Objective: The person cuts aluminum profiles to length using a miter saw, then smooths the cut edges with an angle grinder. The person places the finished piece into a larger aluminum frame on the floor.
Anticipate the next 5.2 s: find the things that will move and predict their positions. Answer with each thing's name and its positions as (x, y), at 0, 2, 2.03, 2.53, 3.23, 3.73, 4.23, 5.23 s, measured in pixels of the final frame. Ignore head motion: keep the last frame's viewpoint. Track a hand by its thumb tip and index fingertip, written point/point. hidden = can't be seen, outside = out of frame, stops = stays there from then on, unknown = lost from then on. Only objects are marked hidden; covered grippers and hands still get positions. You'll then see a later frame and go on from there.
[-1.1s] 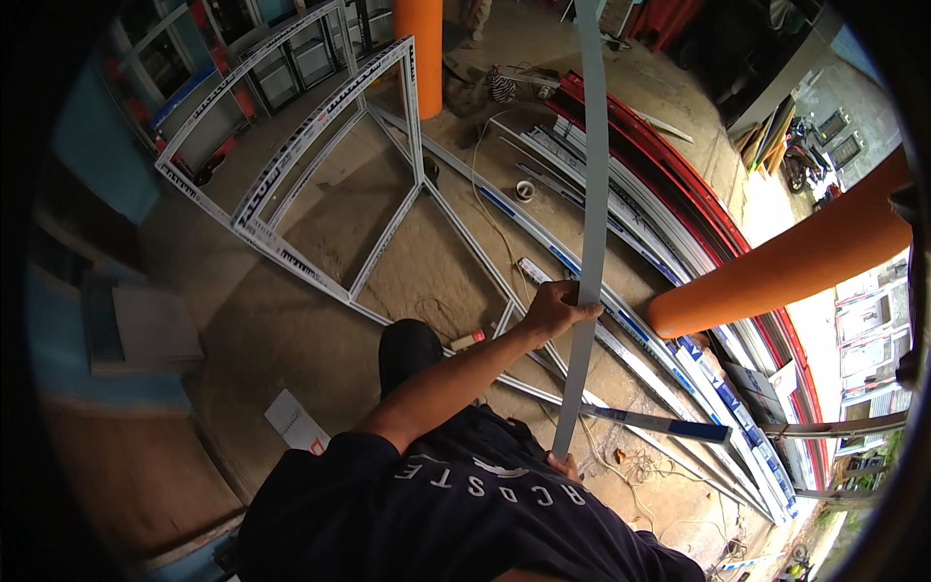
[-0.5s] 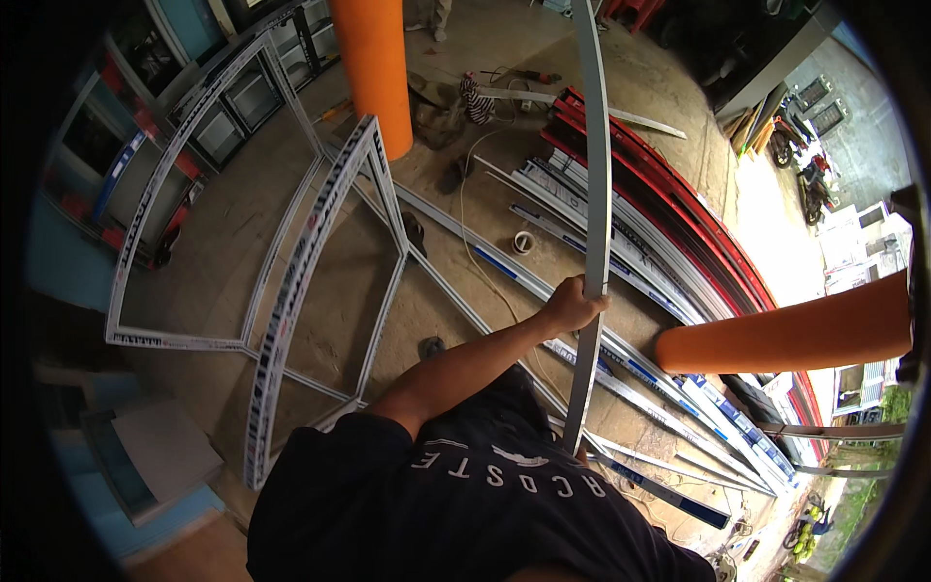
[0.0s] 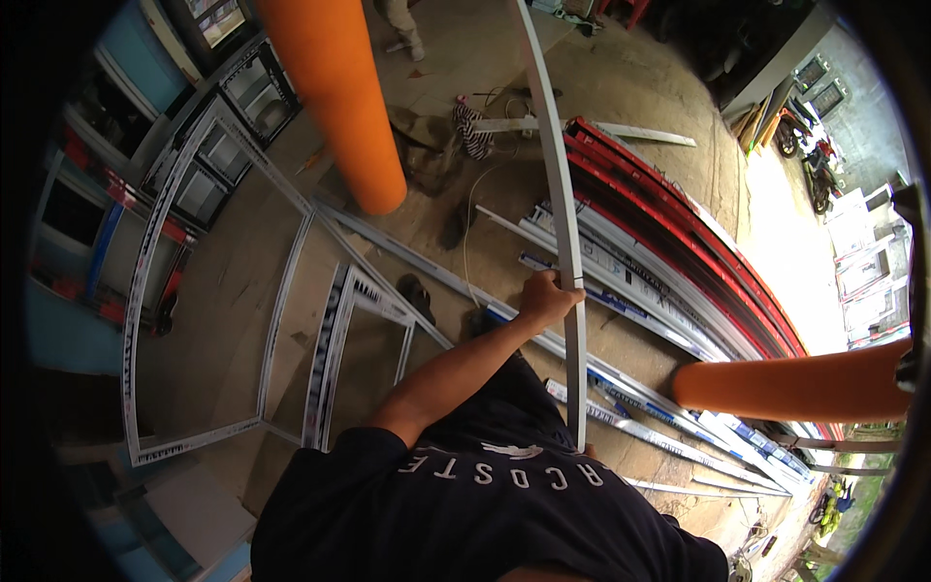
long silver aluminum profile: (573, 282) outside outside outside outside outside (645, 3) (597, 83)
left hand: (582, 293)/(571, 287) (521, 6)/(522, 10) (514, 3)/(515, 7) outside outside (630, 1)/(630, 6) (644, 28)/(644, 33) (586, 100)/(584, 105)
right hand: (563, 447)/(559, 444) (588, 61)/(587, 71) (589, 58)/(588, 68) (567, 20)/(567, 26) outside/(547, 3) outside/(576, 5) (583, 8)/(580, 14) (531, 77)/(531, 85)

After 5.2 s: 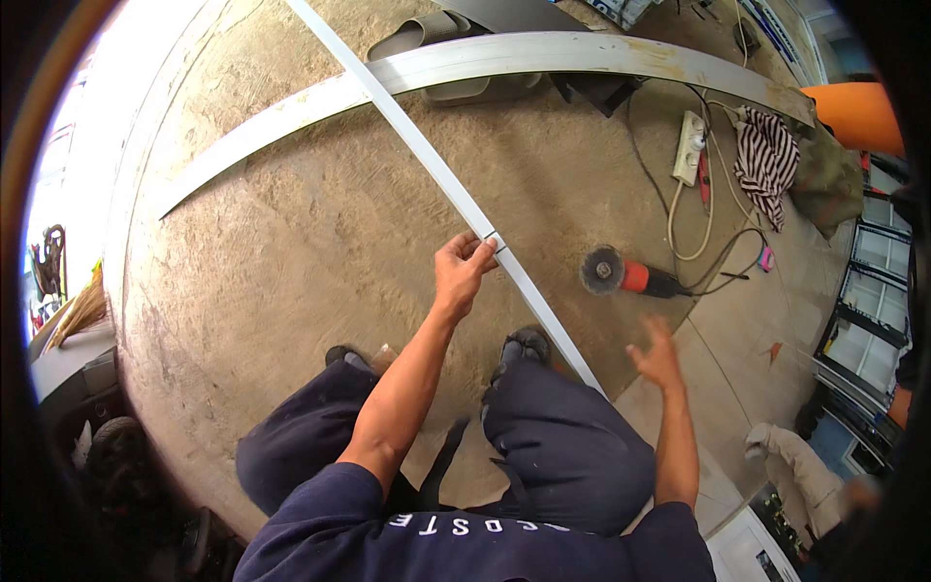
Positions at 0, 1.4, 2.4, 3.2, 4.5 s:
long silver aluminum profile: (498, 243) (374, 381) (374, 381) (374, 381) (362, 379)
red and black angle grinder: (634, 276) (626, 228) (636, 258) (624, 245) (549, 304)
left hand: (491, 240)/(488, 234) (607, 328)/(599, 298) (597, 363)/(594, 344) (402, 190)/(364, 199) (386, 175)/(388, 188)
right hand: (627, 353)/(637, 319) (591, 271)/(610, 246) (679, 261)/(612, 238) (595, 271)/(595, 257) (524, 348)/(526, 314)

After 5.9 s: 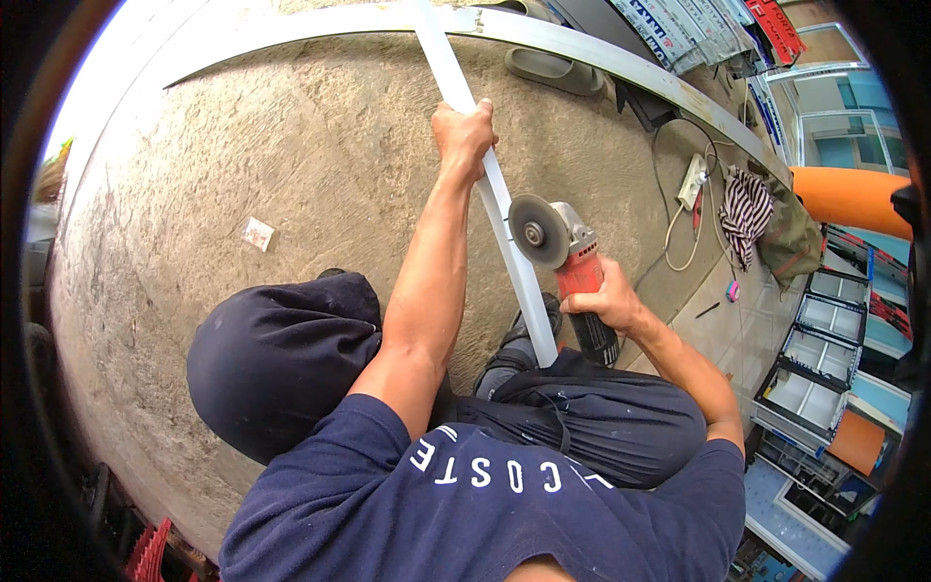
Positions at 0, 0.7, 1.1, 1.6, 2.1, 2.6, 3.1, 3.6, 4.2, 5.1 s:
long silver aluminum profile: (505, 230) (504, 232) (505, 232) (507, 230) (508, 231) (507, 232) (510, 230) (512, 229) (528, 226) (526, 227)
red and black angle grinder: (579, 274) (579, 275) (579, 274) (578, 274) (578, 274) (578, 274) (579, 274) (578, 275) (597, 266) (590, 274)
left hand: (489, 103)/(479, 114) (490, 102)/(480, 112) (491, 103)/(481, 113) (493, 104)/(478, 113) (494, 105)/(483, 115) (496, 105)/(483, 114) (496, 105)/(483, 114) (497, 105)/(483, 113) (477, 79)/(488, 98) (481, 80)/(486, 98)
right hand: (566, 304)/(567, 272) (566, 305)/(566, 276) (565, 305)/(565, 274) (564, 305)/(565, 271) (566, 304)/(566, 270) (567, 305)/(567, 271) (565, 304)/(566, 272) (566, 306)/(567, 274) (583, 297)/(584, 269) (577, 304)/(577, 270)

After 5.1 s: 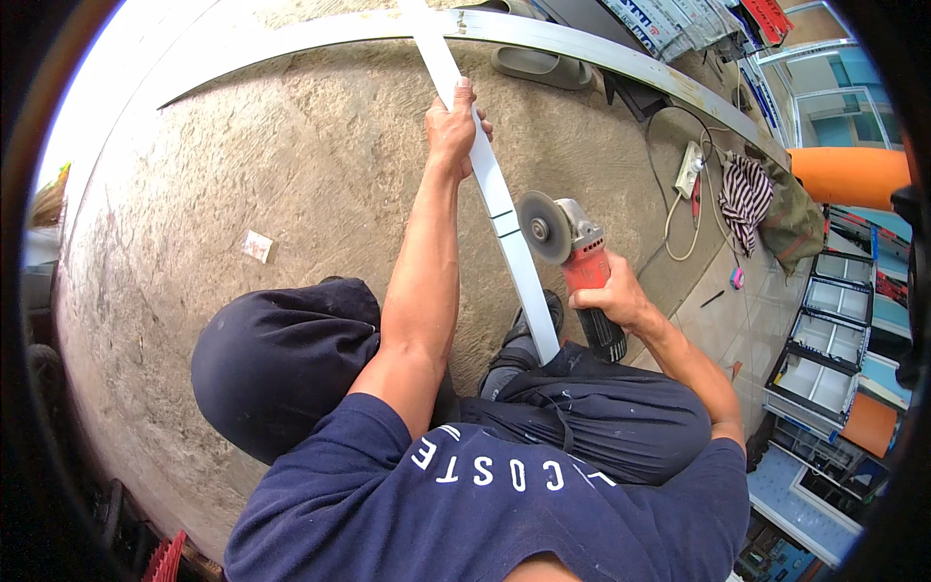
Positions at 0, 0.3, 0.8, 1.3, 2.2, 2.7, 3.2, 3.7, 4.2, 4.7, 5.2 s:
long silver aluminum profile: (506, 223) (506, 223) (506, 224) (506, 225) (506, 225) (506, 226) (507, 225) (507, 224) (508, 226) (539, 215) (576, 209)
red and black angle grinder: (586, 268) (586, 267) (586, 266) (585, 264) (583, 261) (583, 261) (586, 264) (590, 265) (609, 246) (663, 237) (646, 248)
left hand: (465, 81)/(472, 99) (465, 81)/(472, 99) (463, 81)/(472, 99) (464, 81)/(471, 100) (465, 80)/(472, 100) (466, 81)/(474, 100) (466, 80)/(473, 99) (465, 80)/(473, 99) (463, 88)/(472, 103) (465, 91)/(476, 104) (480, 121)/(487, 130)
right hand: (575, 299)/(574, 265) (573, 298)/(573, 265) (573, 297)/(573, 264) (572, 294)/(573, 260) (571, 289)/(572, 260) (570, 291)/(571, 258) (573, 290)/(575, 256) (576, 294)/(577, 259) (599, 271)/(596, 247) (651, 248)/(643, 240) (631, 259)/(624, 256)

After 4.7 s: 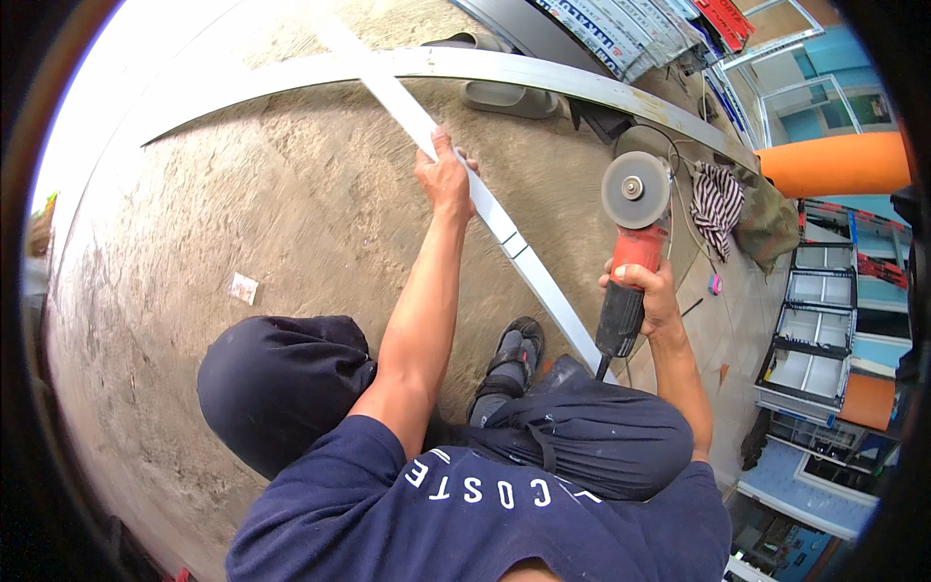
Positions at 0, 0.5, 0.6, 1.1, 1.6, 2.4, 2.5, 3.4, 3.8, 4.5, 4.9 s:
long silver aluminum profile: (514, 246) (550, 237) (557, 237) (571, 243) (572, 238) (570, 236) (570, 236) (541, 244) (491, 266) (484, 277) (471, 273)
red and black angle grinder: (634, 256) (619, 269) (610, 274) (596, 288) (594, 289) (592, 287) (592, 287) (632, 264) (594, 225) (564, 210) (567, 216)
left hand: (436, 130)/(448, 141) (453, 158)/(459, 166) (471, 163)/(469, 168) (511, 187)/(483, 176) (514, 184)/(492, 171) (515, 183)/(496, 174) (515, 183)/(496, 174) (476, 194)/(459, 182) (420, 202)/(414, 199) (378, 205)/(402, 210) (336, 213)/(388, 208)
right hand: (623, 269)/(615, 261) (605, 280)/(599, 278) (595, 287)/(591, 282) (579, 298)/(578, 297) (576, 298)/(577, 297) (573, 297)/(575, 295) (573, 297)/(575, 295) (629, 263)/(614, 271) (598, 224)/(580, 237) (564, 220)/(556, 226) (565, 233)/(572, 222)

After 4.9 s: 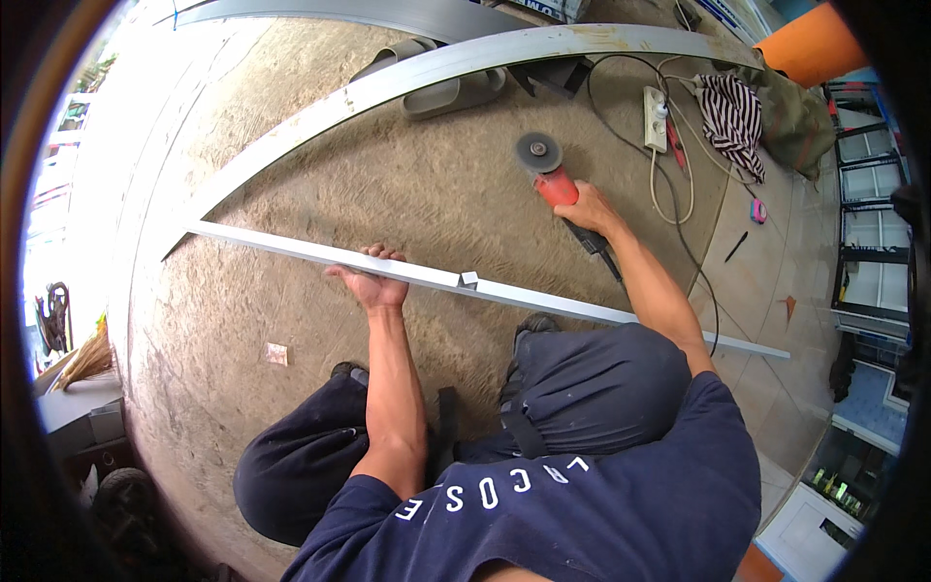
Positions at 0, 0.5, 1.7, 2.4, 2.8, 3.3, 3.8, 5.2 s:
long silver aluminum profile: (467, 285) (467, 289) (468, 269) (475, 272) (477, 268) (468, 265) (122, 153) hidden
small aluminum offcut: (468, 278) (471, 283) (481, 268) (490, 270) (486, 271) (503, 170) (503, 170) hidden
left hand: (323, 273)/(366, 252) (325, 272)/(363, 250) (333, 242)/(365, 230) (333, 248)/(370, 231) (334, 246)/(374, 227) (323, 243)/(360, 227) unknown
right hand: (558, 210)/(567, 194) (541, 219)/(565, 177) (473, 276)/(476, 255) (482, 260)/(484, 245) (474, 283)/(478, 256) (540, 314)/(548, 272) (495, 319)/(519, 271) unknown

